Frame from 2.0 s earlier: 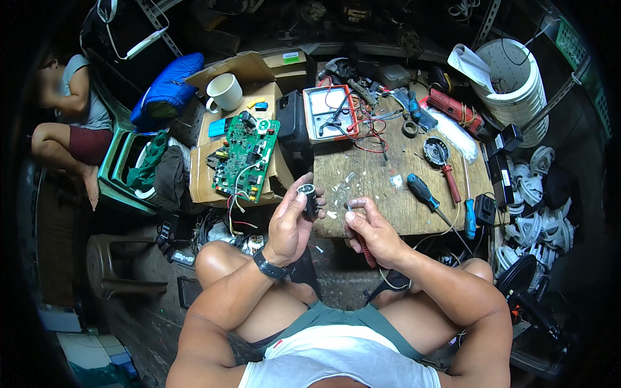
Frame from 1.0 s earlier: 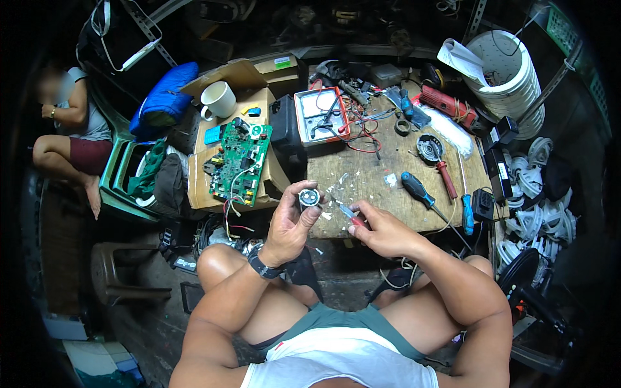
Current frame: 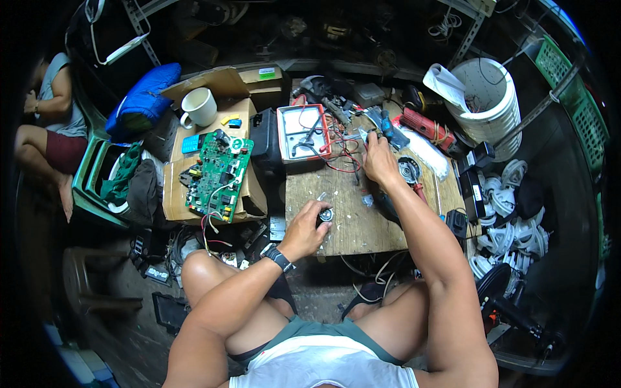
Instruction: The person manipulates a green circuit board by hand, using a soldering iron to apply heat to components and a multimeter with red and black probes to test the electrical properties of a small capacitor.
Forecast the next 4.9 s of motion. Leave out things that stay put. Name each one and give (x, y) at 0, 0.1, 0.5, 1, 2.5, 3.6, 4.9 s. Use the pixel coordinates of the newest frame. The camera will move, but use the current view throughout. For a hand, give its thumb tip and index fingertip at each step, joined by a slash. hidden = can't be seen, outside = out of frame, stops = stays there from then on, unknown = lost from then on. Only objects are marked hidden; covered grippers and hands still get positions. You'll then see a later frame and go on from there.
red and silver utility knife: (366, 140) (360, 137) hidden hidden (358, 155) stops
red multimeter probe: (324, 124) (324, 124) hidden hidden (315, 181) (228, 151) (332, 212)
black multimeter probe: (356, 174) (356, 174) hidden hidden hidden (454, 144) (354, 214)
left hand: (329, 223)/(328, 207) (328, 224)/(328, 206) (329, 227)/(325, 201) (327, 222)/(320, 195) (306, 193)/(319, 194) (220, 161)/(230, 159) (296, 222)/(314, 209)
right hand: (369, 153)/(372, 141) (367, 149)/(369, 137) (330, 130)/(328, 122) (317, 125)/(313, 121) (318, 233)/(317, 226) (448, 145)/(452, 143) (350, 215)/(344, 208)

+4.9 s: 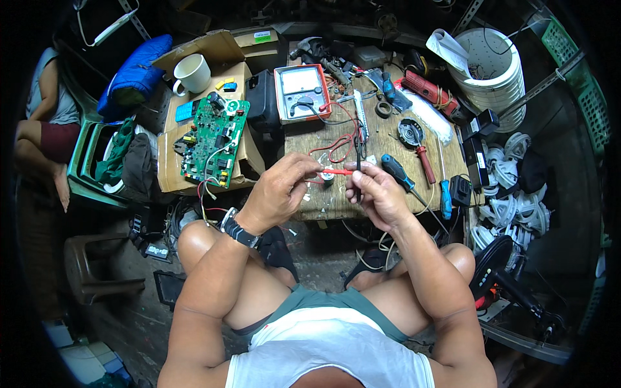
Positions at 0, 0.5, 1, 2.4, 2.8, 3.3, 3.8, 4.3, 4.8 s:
red multimeter probe: (336, 172) (309, 174) (295, 160) (300, 160) stops
black multimeter probe: (358, 175) (347, 166) (357, 175) (358, 164) (359, 168) stops
left hand: (298, 182)/(317, 167) (322, 186)/(323, 181) (309, 162)/(308, 158) (313, 164)/(314, 161) stops
right hand: (355, 174)/(348, 168) (336, 172)/(334, 172) (365, 162)/(357, 166) (345, 172)/(349, 165) (346, 172)/(350, 167) stops

